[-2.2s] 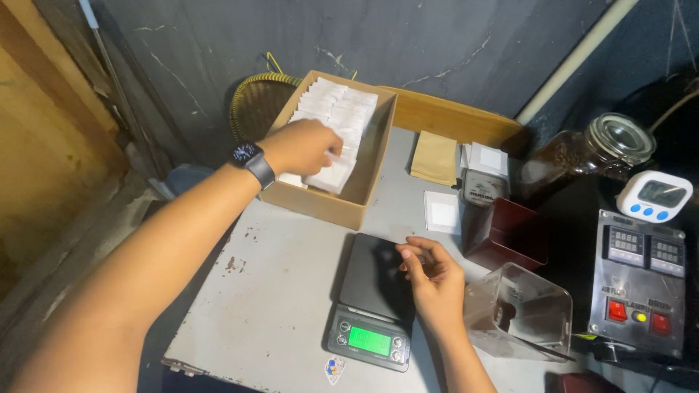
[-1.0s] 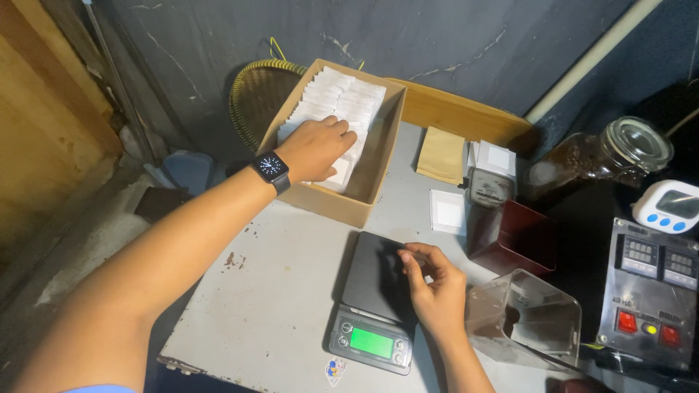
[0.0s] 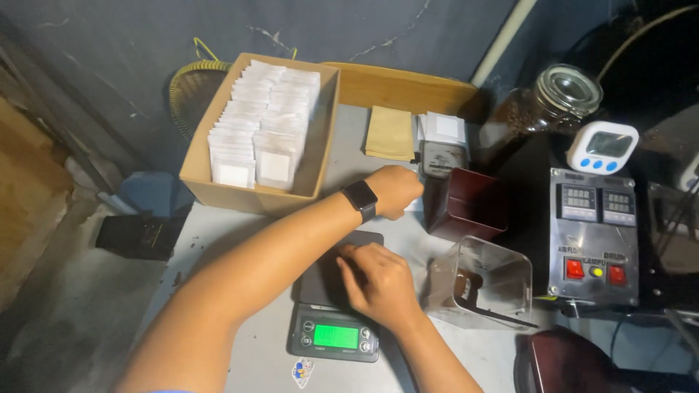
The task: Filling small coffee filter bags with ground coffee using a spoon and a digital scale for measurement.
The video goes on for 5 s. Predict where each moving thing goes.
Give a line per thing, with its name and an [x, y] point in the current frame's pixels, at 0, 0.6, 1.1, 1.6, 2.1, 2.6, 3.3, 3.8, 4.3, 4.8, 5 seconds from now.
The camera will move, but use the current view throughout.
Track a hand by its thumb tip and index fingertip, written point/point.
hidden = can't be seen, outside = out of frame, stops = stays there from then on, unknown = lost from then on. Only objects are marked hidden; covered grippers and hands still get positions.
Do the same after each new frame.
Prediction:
white coffee filter bag: [414, 201] [417, 192] [363, 225] [355, 232] [348, 258] [341, 248] [474, 216] [479, 221] [485, 223] [475, 213] [478, 218]
left hand: [394, 202]/[395, 204] [405, 182]/[400, 188] [358, 241]/[362, 239] [352, 252]/[348, 254] [322, 264]/[354, 233] [349, 254]/[345, 227] [480, 244]/[470, 214] [475, 247]/[476, 215] [478, 251]/[483, 215] [474, 233]/[466, 204] [474, 245]/[462, 215]
right hand: [343, 260]/[346, 260] [386, 230]/[388, 221] [374, 235]/[367, 237] [371, 242]/[368, 255] [370, 257]/[371, 272] [369, 269]/[365, 279] [366, 313]/[368, 307] outside/[432, 358] unknown

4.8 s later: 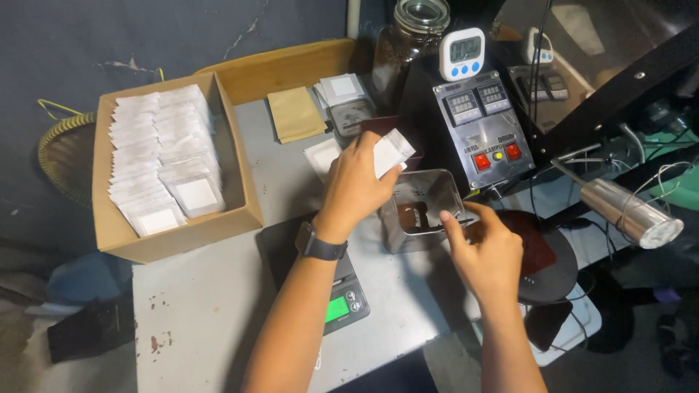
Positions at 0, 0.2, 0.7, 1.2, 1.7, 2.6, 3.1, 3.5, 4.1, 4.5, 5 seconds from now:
white coffee filter bag: [391, 153] [394, 157] [417, 189] [424, 195] [429, 198] [432, 202] [440, 205] [443, 208] [444, 204] [441, 200] [417, 183]
black long-handled spoon: [441, 227] [440, 232] [449, 252] [453, 258] [430, 250] [441, 255] [448, 246] [445, 248] [432, 264] [443, 264] [462, 247]
clear plastic container of ground coffee: [422, 211] [422, 211] [429, 238] [429, 244] [432, 244] [435, 247] [436, 248] [438, 250] [440, 245] [441, 242] [429, 233]
left hand: [398, 170]/[381, 149] [400, 180]/[382, 160] [398, 212]/[402, 185] [398, 212]/[409, 186] [398, 210]/[415, 190] [393, 211]/[415, 192] [410, 208]/[421, 196] [420, 207]/[427, 199] [409, 206]/[427, 195] [407, 204]/[423, 191] [400, 205]/[410, 175]
right hand: [443, 215]/[464, 208] [446, 223]/[450, 214] [467, 254]/[461, 237] [466, 261]/[468, 255] [438, 260]/[429, 252] [453, 256]/[451, 255] [462, 252]/[458, 250] [472, 255]/[454, 257] [440, 275]/[440, 267] [456, 271]/[459, 264] [499, 255]/[498, 253]

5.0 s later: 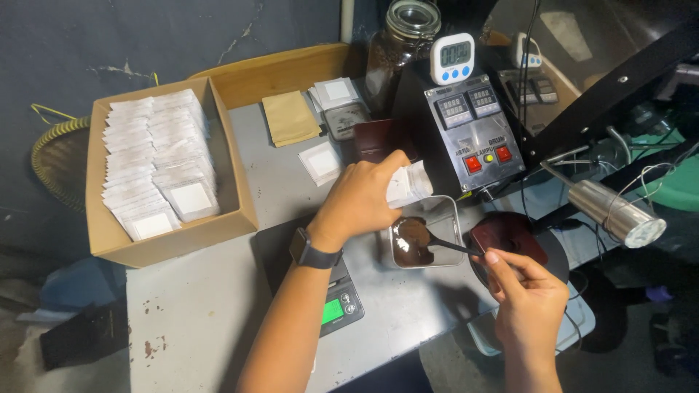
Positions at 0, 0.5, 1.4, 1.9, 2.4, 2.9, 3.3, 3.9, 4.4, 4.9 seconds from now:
white coffee filter bag: [408, 184] [386, 174] [402, 209] [406, 218] [405, 207] [394, 195] [394, 192] [401, 189] stops
black long-handled spoon: [454, 247] [459, 242] [480, 232] [476, 232] [454, 226] [467, 220] [432, 251] [420, 234] [414, 219] [427, 235]
left hand: [392, 206]/[402, 177] [406, 215]/[387, 164] [404, 249]/[403, 202] [407, 261]/[418, 205] [418, 236]/[417, 199] [399, 211]/[411, 190] [386, 208]/[392, 187] [399, 191]/[399, 183] stops
right hand: [490, 254]/[489, 253] [503, 251]/[504, 248] [529, 243]/[527, 240] [517, 236]/[518, 234] [479, 236]/[481, 227] [531, 247]/[532, 245] [456, 260]/[450, 256] [431, 248]/[424, 244] [426, 237]/[417, 230] [442, 243]/[437, 239]

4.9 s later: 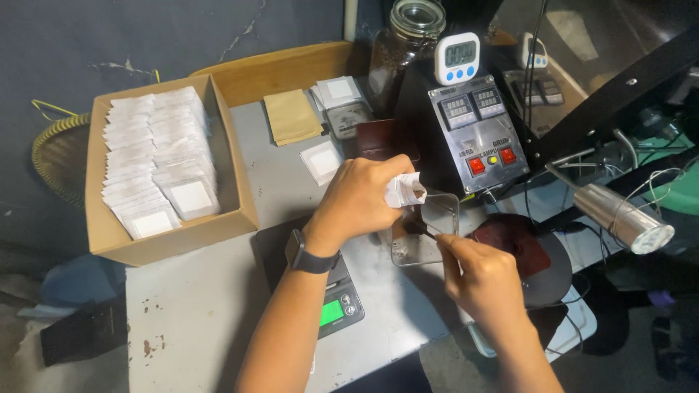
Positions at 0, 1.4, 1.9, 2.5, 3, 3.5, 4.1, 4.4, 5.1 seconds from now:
white coffee filter bag: [404, 190] [385, 176] [385, 190] [392, 195] [397, 207] [408, 220] [401, 216] [400, 213] [397, 209]
black long-handled spoon: [430, 236] [454, 236] [471, 233] [483, 225] [476, 224] [477, 223] [476, 218] [474, 213] [470, 212]
left hand: [404, 193]/[403, 185] [391, 197]/[388, 172] [399, 226]/[388, 172] [402, 232]/[398, 183] [406, 244]/[416, 193] [413, 257]/[433, 200] [404, 250]/[433, 192] [403, 244]/[431, 191] [402, 241]/[427, 188]
right hand: [445, 245]/[439, 240] [494, 239]/[491, 236] [520, 238]/[515, 237] [534, 233]/[528, 229] [526, 229]/[520, 224] [520, 221]/[513, 218] [511, 218]/[505, 212] [504, 215]/[500, 206] [510, 215]/[507, 208]

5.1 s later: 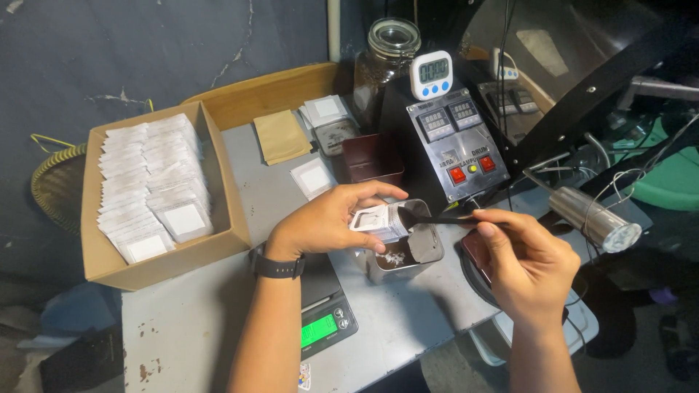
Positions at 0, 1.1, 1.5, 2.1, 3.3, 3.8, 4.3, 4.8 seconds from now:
white coffee filter bag: [379, 222] [377, 219] [370, 212] [389, 227] [323, 234] [300, 262] [301, 268] [297, 269]
black long-handled spoon: [448, 221] [464, 218] [473, 224] [461, 231] [448, 245] [442, 238] stops
left hand: [385, 252]/[406, 200] [386, 251]/[405, 198] [378, 243]/[395, 190] [391, 260]/[415, 205] [334, 249]/[337, 219] [309, 282]/[311, 242] [310, 295]/[304, 242] [305, 296]/[300, 244]
right hand: [485, 222]/[482, 215] [512, 215]/[504, 213] [527, 229]/[519, 225] [501, 236]/[496, 231] [493, 247]/[489, 246] [483, 241]/[478, 241] stops

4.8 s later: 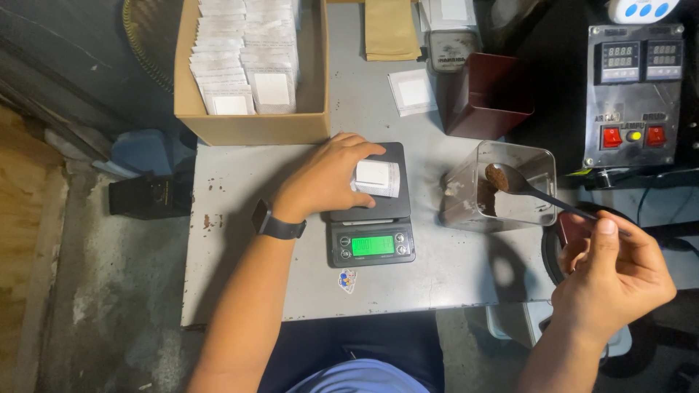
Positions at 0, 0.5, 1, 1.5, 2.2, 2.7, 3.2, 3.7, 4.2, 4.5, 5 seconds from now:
white coffee filter bag: [376, 178] [376, 178] [376, 178] [373, 178] [378, 172] [385, 192] [382, 193] [382, 188] [379, 169] [369, 167] [368, 171]
black long-handled spoon: [552, 201] [553, 201] [553, 203] [530, 200] [545, 198] [456, 234] [454, 219] [479, 210] [547, 210] stops
left hand: [372, 207]/[384, 153] [370, 205]/[382, 153] [370, 206]/[381, 153] [367, 201]/[379, 159] [375, 186]/[385, 147] [374, 209]/[397, 162] [375, 209]/[397, 163] [378, 204]/[397, 160] [374, 182]/[382, 144] [365, 183]/[376, 147] [365, 194]/[375, 148]
right hand: [610, 218]/[601, 218] [610, 219]/[601, 218] [609, 220]/[601, 219] [567, 220]/[562, 212] [607, 226]/[599, 220] [489, 260]/[481, 259] [496, 231]/[493, 225] [541, 222]/[530, 219] [588, 233]/[586, 227] [575, 230]/[571, 223] [575, 229]/[570, 223]

